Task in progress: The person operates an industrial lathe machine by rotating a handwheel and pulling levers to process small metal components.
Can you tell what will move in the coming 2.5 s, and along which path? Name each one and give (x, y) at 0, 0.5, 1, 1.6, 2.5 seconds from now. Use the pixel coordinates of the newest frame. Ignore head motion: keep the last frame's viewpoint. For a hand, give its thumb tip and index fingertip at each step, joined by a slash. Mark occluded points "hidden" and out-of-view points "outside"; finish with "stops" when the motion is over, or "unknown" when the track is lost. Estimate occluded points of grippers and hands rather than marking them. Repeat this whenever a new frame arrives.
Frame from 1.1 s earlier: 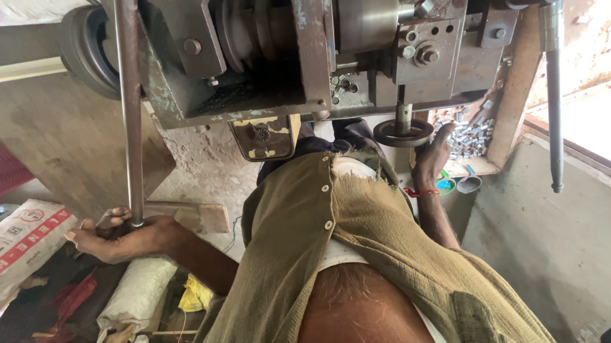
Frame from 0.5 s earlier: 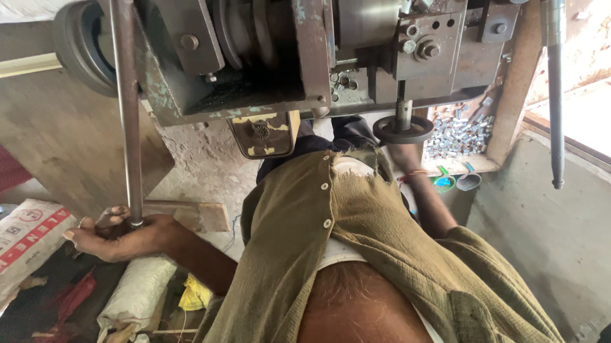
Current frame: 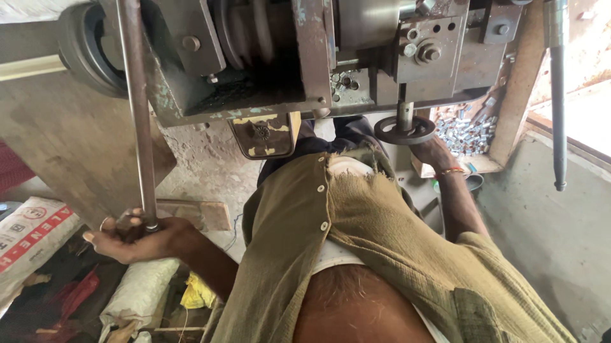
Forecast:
left hand: (119, 221)/(87, 234) (72, 238)/(87, 225) (74, 238)/(86, 226) (84, 240)/(80, 223) (80, 244)/(77, 223)
right hand: (398, 135)/(392, 130) (399, 137)/(393, 129) (455, 128)/(419, 129) (384, 132)/(381, 132) (416, 143)/(410, 134)

